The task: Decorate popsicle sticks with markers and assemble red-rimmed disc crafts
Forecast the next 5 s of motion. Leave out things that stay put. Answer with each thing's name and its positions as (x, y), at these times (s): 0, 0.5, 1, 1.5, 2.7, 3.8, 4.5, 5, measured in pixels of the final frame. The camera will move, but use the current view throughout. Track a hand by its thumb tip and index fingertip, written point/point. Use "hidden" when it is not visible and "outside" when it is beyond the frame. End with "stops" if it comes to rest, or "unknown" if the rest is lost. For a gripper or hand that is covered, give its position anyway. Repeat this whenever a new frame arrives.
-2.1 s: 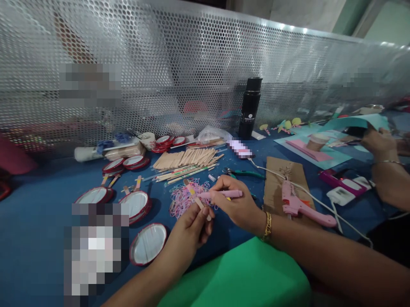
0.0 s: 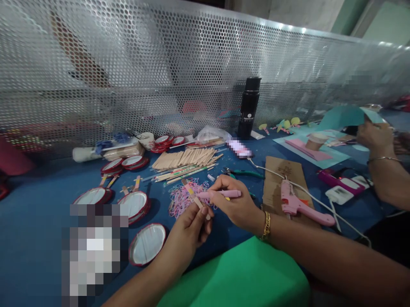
popsicle stick with yellow and pink markings: (196, 199) (196, 200) (196, 199) (197, 200) (196, 199) (198, 201) (205, 202) (196, 203)
pink marker: (219, 194) (220, 194) (219, 195) (221, 193) (221, 194) (220, 193) (225, 194) (229, 190)
left hand: (215, 204)/(211, 218) (215, 204)/(211, 217) (216, 204)/(212, 217) (215, 204)/(211, 217) (215, 204)/(211, 217) (215, 208)/(216, 226) (217, 213)/(218, 235) (211, 205)/(213, 215)
right hand: (211, 193)/(213, 199) (212, 192)/(214, 198) (211, 194)/(213, 198) (213, 192)/(215, 197) (212, 193)/(214, 198) (204, 207)/(204, 194) (209, 210)/(210, 196) (221, 184)/(211, 186)

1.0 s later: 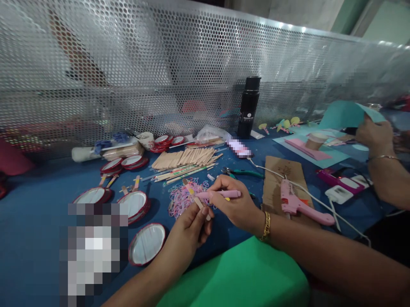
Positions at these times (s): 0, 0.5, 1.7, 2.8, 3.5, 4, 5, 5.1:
popsicle stick with yellow and pink markings: (196, 199) (196, 200) (196, 199) (198, 201) (205, 202) (195, 202) stops
pink marker: (218, 194) (221, 193) (220, 193) (219, 193) (225, 194) (228, 190) (223, 195) (226, 191)
left hand: (215, 203)/(211, 217) (215, 204)/(211, 217) (215, 204)/(211, 217) (215, 207)/(215, 225) (217, 213)/(218, 234) (211, 205)/(213, 214) (211, 205)/(213, 220) (210, 205)/(212, 220)
right hand: (210, 194)/(213, 198) (213, 192)/(214, 197) (211, 193)/(214, 198) (203, 206)/(203, 194) (209, 209)/(210, 196) (221, 184)/(211, 186) (215, 191)/(219, 202) (216, 188)/(220, 198)

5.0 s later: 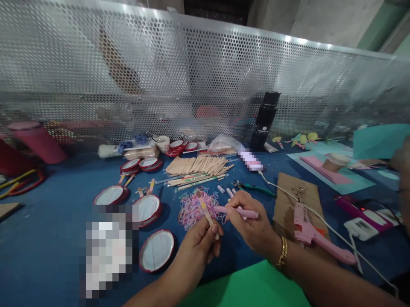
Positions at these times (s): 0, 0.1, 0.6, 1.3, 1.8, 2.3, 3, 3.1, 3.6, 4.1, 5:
pink marker: (236, 211) (239, 207) (239, 217) (234, 222) (238, 210) (234, 221) (234, 221) (233, 221) (232, 220) (234, 216) (239, 213)
right hand: (228, 206)/(231, 218) (229, 203)/(232, 214) (228, 212)/(228, 223) (227, 216)/(228, 226) (231, 206)/(234, 217) (226, 217)/(225, 221) (225, 216)/(227, 222) (224, 216)/(226, 223) (224, 216)/(226, 222) (225, 213)/(228, 220) (229, 208)/(223, 207)

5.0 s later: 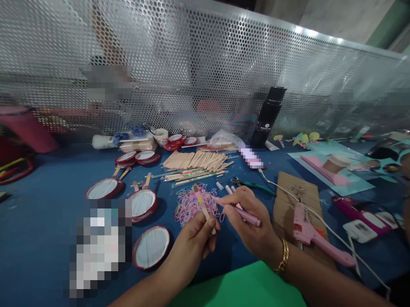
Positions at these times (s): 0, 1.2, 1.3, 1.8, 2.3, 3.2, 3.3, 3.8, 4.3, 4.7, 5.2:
right hand: (228, 206)/(222, 206) (226, 206)/(230, 219) (228, 204)/(231, 217) (225, 205)/(228, 218) (228, 202)/(231, 215) (225, 204)/(230, 217) (227, 201)/(230, 214) (224, 205)/(229, 216) (227, 201)/(231, 215) (227, 203)/(232, 216) (223, 206)/(226, 217)

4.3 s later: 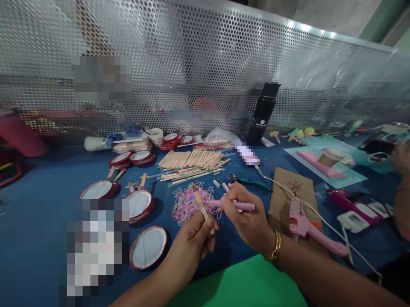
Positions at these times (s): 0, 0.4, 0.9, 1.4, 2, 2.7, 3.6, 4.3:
popsicle stick with yellow and pink markings: (203, 209) (203, 209) (204, 210) (204, 209) (203, 209) (206, 209) (214, 203) (209, 210)
left hand: (219, 215)/(217, 229) (219, 216)/(218, 229) (221, 216)/(218, 229) (221, 217)/(218, 230) (220, 216)/(217, 229) (221, 219)/(220, 234) (215, 219)/(217, 219) (221, 225)/(218, 242)
right hand: (223, 199)/(227, 213) (223, 201)/(228, 213) (219, 203)/(222, 214) (221, 200)/(226, 214) (220, 201)/(225, 214) (215, 208)/(208, 199) (216, 208)/(219, 195) (211, 217)/(212, 202)

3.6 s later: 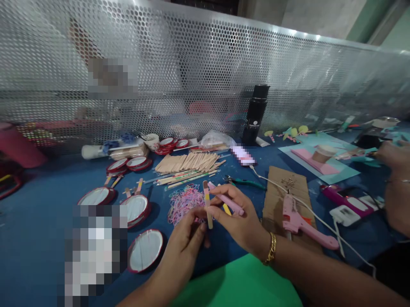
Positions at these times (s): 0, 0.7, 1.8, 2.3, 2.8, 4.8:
popsicle stick with yellow and pink markings: (208, 205) (203, 211) (199, 213) (198, 213) (197, 211) (199, 230)
pink marker: (225, 199) (221, 205) (222, 212) (225, 210) (226, 208) (213, 215)
left hand: (209, 220)/(211, 220) (215, 225)/(213, 243) (215, 221)/(213, 237) (215, 220)/(212, 236) (214, 219)/(212, 234) (30, 276)/(50, 262)
right hand: (209, 210)/(212, 196) (205, 218)/(205, 203) (218, 205)/(220, 219) (219, 204)/(220, 217) (219, 202)/(221, 217) (197, 228)/(203, 212)

